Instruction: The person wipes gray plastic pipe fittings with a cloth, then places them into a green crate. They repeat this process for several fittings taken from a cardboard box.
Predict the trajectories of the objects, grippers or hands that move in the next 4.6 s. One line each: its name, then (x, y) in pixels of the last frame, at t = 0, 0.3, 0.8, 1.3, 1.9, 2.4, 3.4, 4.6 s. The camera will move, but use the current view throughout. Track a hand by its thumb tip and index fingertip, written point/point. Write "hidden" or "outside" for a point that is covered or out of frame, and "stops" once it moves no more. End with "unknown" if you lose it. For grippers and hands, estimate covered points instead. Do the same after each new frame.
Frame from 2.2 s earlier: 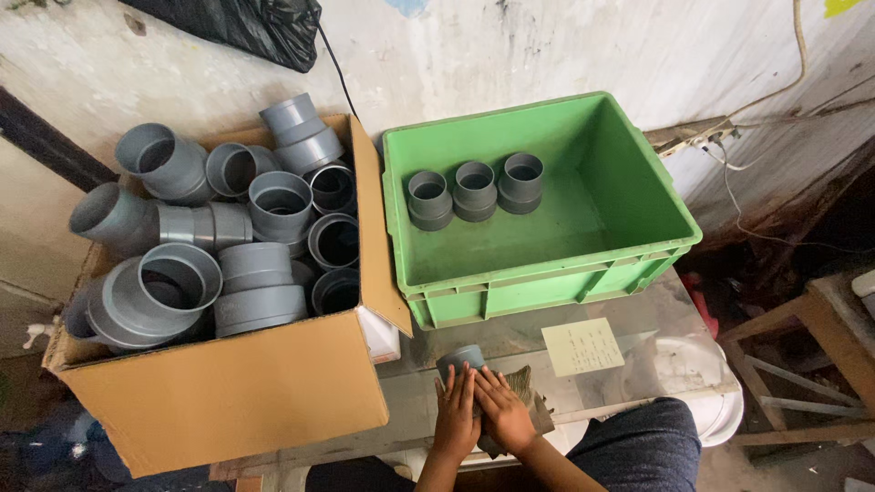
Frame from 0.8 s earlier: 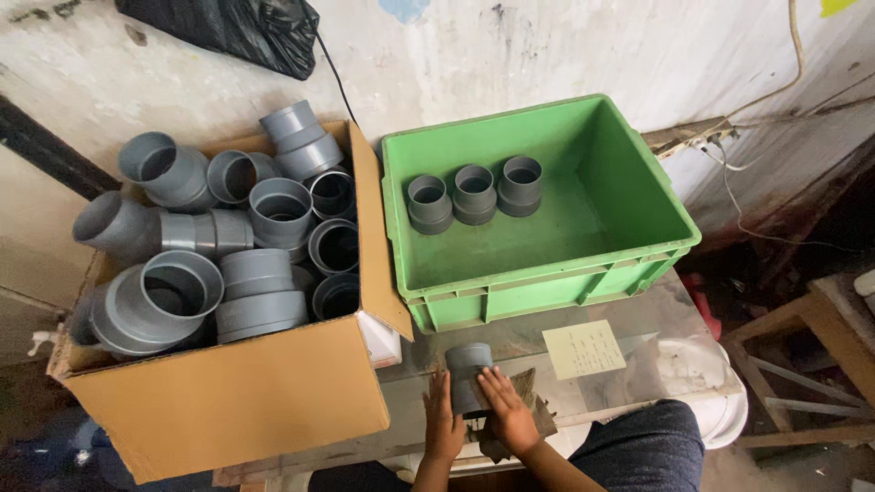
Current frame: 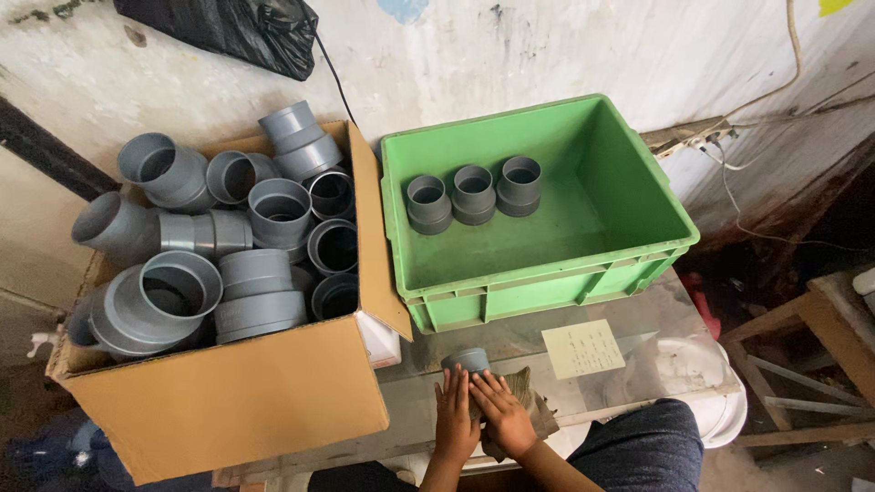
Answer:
left hand: (473, 419)/(465, 371) (467, 421)/(458, 372) (451, 411)/(435, 371) (482, 402)/(467, 367) (458, 418)/(453, 368) (477, 399)/(462, 363) (449, 410)/(427, 369) (452, 412)/(424, 373)
right hand: (483, 407)/(467, 385) (492, 409)/(474, 381) (502, 410)/(481, 375) (480, 401)/(469, 383) (496, 411)/(473, 379) (476, 402)/(466, 379) (491, 402)/(468, 378) (494, 407)/(470, 378)

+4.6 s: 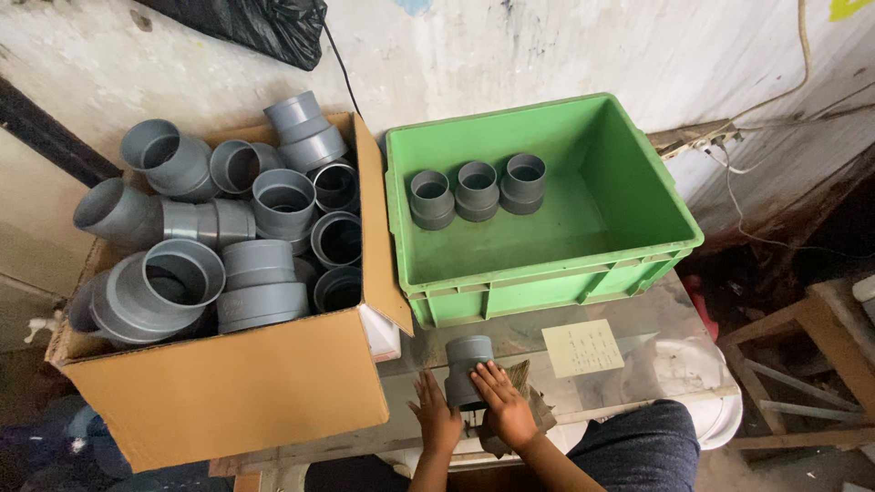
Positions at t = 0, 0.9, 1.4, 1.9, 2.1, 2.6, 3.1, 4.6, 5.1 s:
left hand: (453, 408)/(426, 368) (446, 404)/(439, 363) (478, 395)/(472, 360) (457, 403)/(453, 360) (452, 407)/(446, 363) (457, 406)/(452, 361) (468, 402)/(460, 357) (475, 394)/(467, 357) (450, 404)/(439, 357)

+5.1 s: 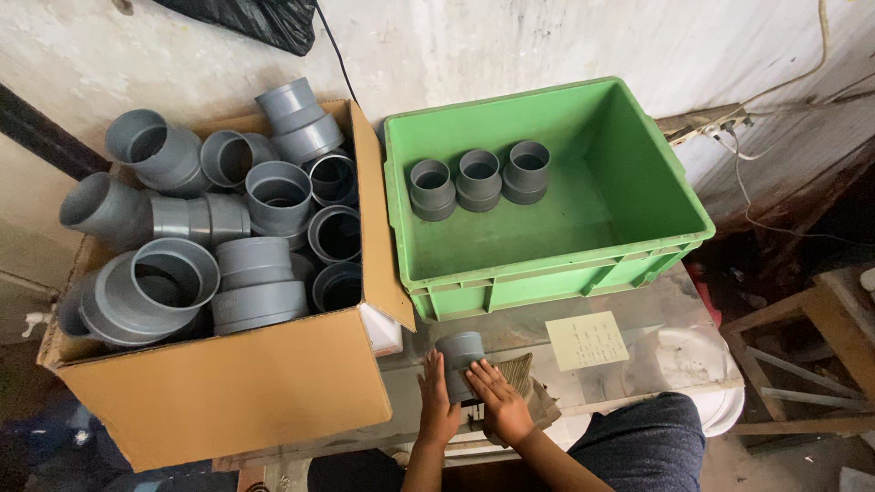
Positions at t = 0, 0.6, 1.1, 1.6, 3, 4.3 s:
gray plastic pipe fitting: (461, 365) (467, 362) (465, 361) (464, 361) (472, 350) (476, 357)
left hand: (452, 400)/(440, 354) (469, 397)/(458, 352) (461, 395)/(436, 358) (460, 400)/(453, 354) (477, 376)/(457, 346) (490, 383)/(462, 341)
right hand: (491, 399)/(467, 373) (491, 395)/(467, 374) (495, 396)/(474, 364) (499, 388)/(473, 361) (468, 382)/(456, 356) (488, 362)/(493, 331)

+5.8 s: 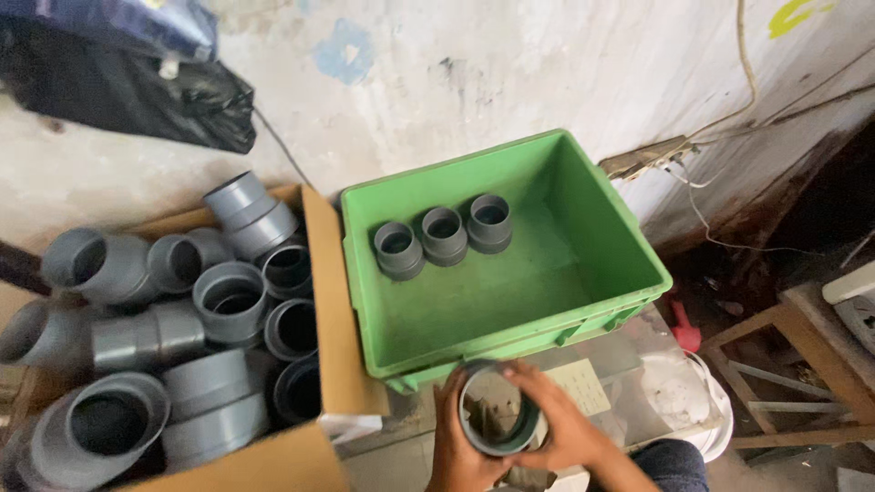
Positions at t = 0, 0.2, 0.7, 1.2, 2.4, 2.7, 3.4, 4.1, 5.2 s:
gray plastic pipe fitting: (496, 407) (532, 304) (551, 251) (547, 205) stops
gray plastic pipe fitting: (93, 435) (93, 435) (93, 435) (93, 435) (93, 435) (93, 435) (93, 435) (137, 357) (329, 298)
left hand: (517, 446)/(464, 379) (555, 349)/(497, 276) (545, 286)/(533, 240) (536, 229)/(536, 194) (499, 239)/(500, 188) (415, 276)/(409, 213) (158, 461)/(100, 372) (102, 430)/(54, 324) (323, 394)/(266, 293)
right hand: (507, 459)/(507, 375) (535, 354)/(554, 274) (548, 281)/(550, 234) (543, 221)/(548, 203) (499, 229)/(499, 198) (413, 263)/(410, 222) (145, 462)/(109, 373) (115, 383)/(33, 311) (369, 357)/(273, 288)

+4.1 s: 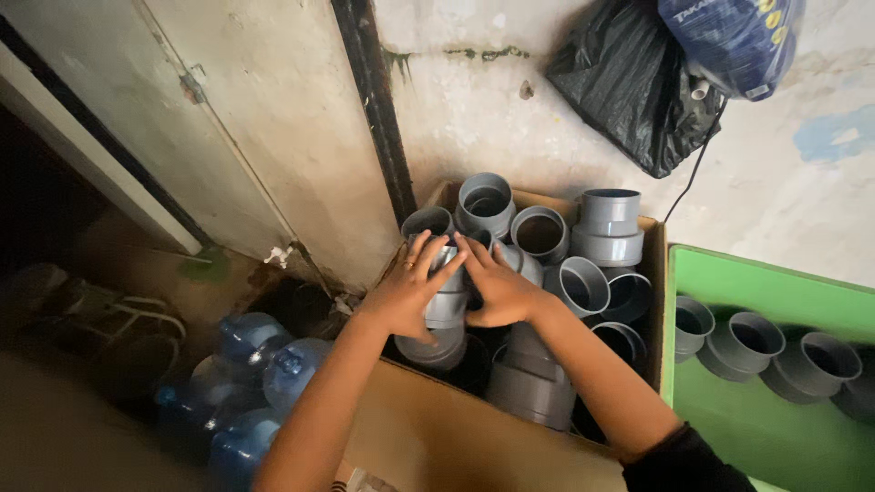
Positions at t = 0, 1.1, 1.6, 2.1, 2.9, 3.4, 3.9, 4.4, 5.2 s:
gray plastic pipe fitting: (442, 294) (745, 413) outside outside outside outside outside outside outside
left hand: (431, 343)/(463, 254) (684, 469)/(750, 367) outside outside outside outside outside outside outside
right hand: (464, 318)/(450, 236) (752, 471)/(764, 368) outside outside outside outside outside outside outside

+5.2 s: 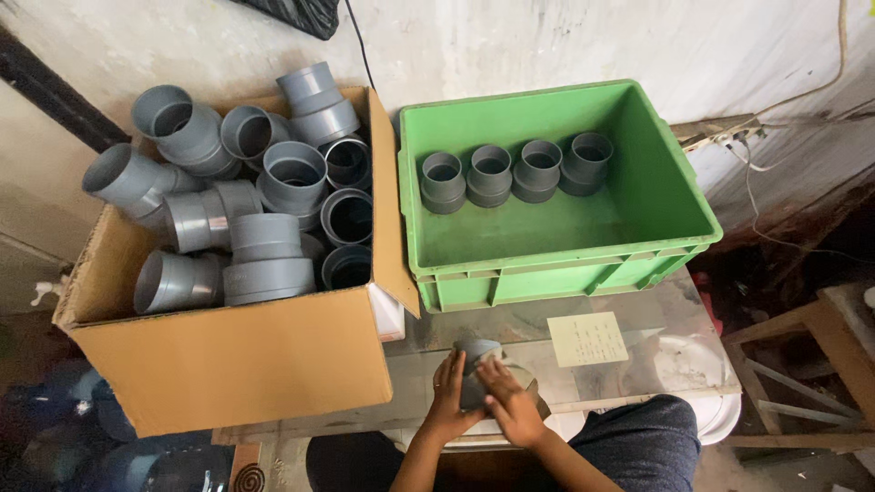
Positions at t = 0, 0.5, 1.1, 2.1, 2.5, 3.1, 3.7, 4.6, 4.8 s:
gray plastic pipe fitting: (476, 372) (479, 371) (475, 370) (469, 370) (474, 365) (465, 358) (474, 360) (469, 366) (468, 369)
dirty brown cloth: (509, 381) (526, 381) (526, 379) (502, 382) (521, 396) (511, 389) (509, 382) (511, 397) (514, 375)
left hand: (491, 406)/(463, 354) (501, 401)/(467, 355) (499, 404)/(461, 350) (490, 401)/(459, 346) (490, 389)/(459, 343) (477, 371)/(459, 348) (484, 383)/(462, 348) (469, 375)/(449, 347) (476, 381)/(460, 352)
right hand: (484, 397)/(477, 369) (495, 374)/(490, 347) (504, 388)/(510, 346) (485, 383)/(481, 351) (498, 372)/(497, 350) (483, 401)/(477, 368) (486, 396)/(481, 365) (492, 373)/(489, 351) (476, 383)/(463, 358)

